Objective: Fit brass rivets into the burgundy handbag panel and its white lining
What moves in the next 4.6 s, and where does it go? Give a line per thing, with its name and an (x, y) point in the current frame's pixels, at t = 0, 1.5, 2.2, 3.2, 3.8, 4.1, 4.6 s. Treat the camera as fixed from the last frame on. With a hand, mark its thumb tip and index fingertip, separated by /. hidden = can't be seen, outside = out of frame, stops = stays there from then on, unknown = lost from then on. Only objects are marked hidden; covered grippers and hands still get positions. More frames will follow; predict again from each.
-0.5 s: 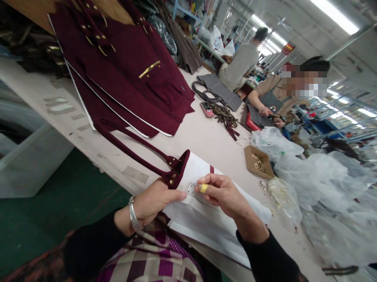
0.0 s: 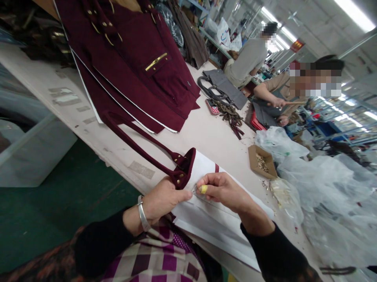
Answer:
brass rivet: (195, 190) (190, 183) stops
left hand: (197, 195)/(201, 183) (187, 196)/(197, 189) (186, 196)/(196, 184) (187, 194)/(192, 189) (186, 193)/(190, 193) (187, 191)/(190, 196) (187, 193)/(192, 189)
right hand: (199, 190)/(197, 190) (204, 190)/(195, 181) (199, 193)/(200, 186) (187, 194)/(187, 196) (191, 194)/(187, 196) (192, 195)/(187, 197) (190, 193)/(191, 193)

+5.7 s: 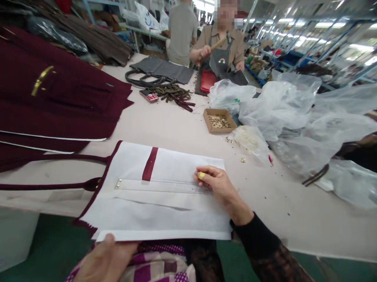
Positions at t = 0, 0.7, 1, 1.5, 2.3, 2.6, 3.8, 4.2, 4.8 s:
burgundy handbag panel with white lining: (158, 193) (171, 187) (171, 185) (169, 184) stops
left hand: (116, 223)/(136, 204) (190, 187)/(190, 183) (191, 188)/(192, 182) (191, 187)/(189, 181) (191, 188)/(191, 181) (191, 189)/(193, 185) (186, 190)/(187, 187) unknown
right hand: (197, 174)/(196, 170) (205, 178)/(206, 176) (206, 182)/(205, 178) (210, 184)/(205, 180) (208, 186)/(203, 187) (204, 187)/(200, 188) (240, 163)/(236, 160) (242, 160)/(240, 161) (245, 163)/(244, 166)

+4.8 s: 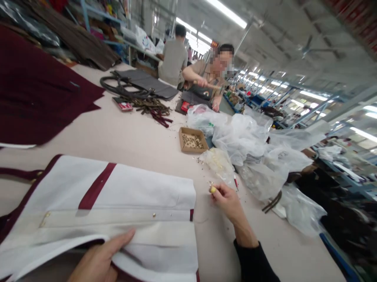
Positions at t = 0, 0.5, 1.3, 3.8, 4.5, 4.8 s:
burgundy handbag panel with white lining: (109, 218) (110, 217) (107, 218) (123, 189) (66, 173) (49, 174)
brass rivet: (211, 184) (177, 214) (176, 214) hidden hidden hidden
left hand: (138, 231)/(143, 221) (142, 230)/(152, 208) (143, 217)/(156, 204) (28, 192)/(45, 193) (30, 179)/(15, 193) (24, 182)/(6, 198)
right hand: (211, 191)/(211, 194) (176, 217)/(178, 216) (172, 212)/(175, 212) (208, 183)/(213, 174) (5, 206)/(31, 206) (11, 208)/(34, 208)

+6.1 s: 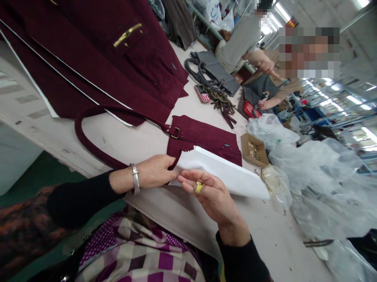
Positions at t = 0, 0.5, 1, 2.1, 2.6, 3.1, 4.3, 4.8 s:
burgundy handbag panel with white lining: (209, 161) (208, 160) (206, 157) hidden (208, 157) (204, 156) (216, 155) (216, 155)
right hand: (192, 187)/(189, 176) (188, 184)/(181, 183) (184, 184)/(185, 186) (179, 182)/(180, 183) (178, 181)/(183, 183) (202, 216)/(197, 206) (246, 190)/(242, 190) (242, 184)/(236, 186)

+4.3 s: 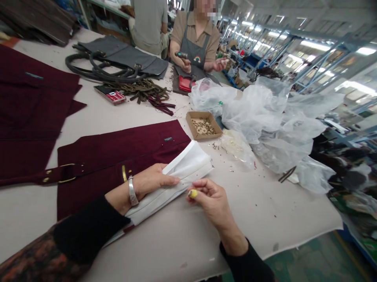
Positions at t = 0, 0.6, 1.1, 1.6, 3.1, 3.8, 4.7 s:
brass rivet: hidden hidden hidden hidden (189, 201) (201, 186) (197, 181)
right hand: (190, 191)/(192, 188) (183, 187)/(185, 186) (182, 189)/(184, 189) (191, 185)/(196, 185) (197, 207)/(191, 201) (203, 187)/(201, 190) (198, 180)/(198, 178)

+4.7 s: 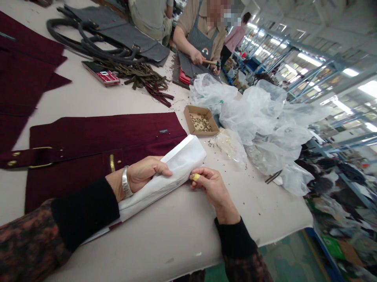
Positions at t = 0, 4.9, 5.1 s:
burgundy handbag panel with white lining: (121, 168) (112, 183) (112, 183)
short dark leather strip: hidden (194, 106) (199, 186)
small leather tab: hidden (108, 194) (142, 217)
left hand: (173, 177)/(184, 163) (110, 202)/(119, 205) (132, 213)/(140, 215)
right hand: (192, 175)/(191, 174) (178, 134)/(181, 133) (167, 197)/(163, 184)

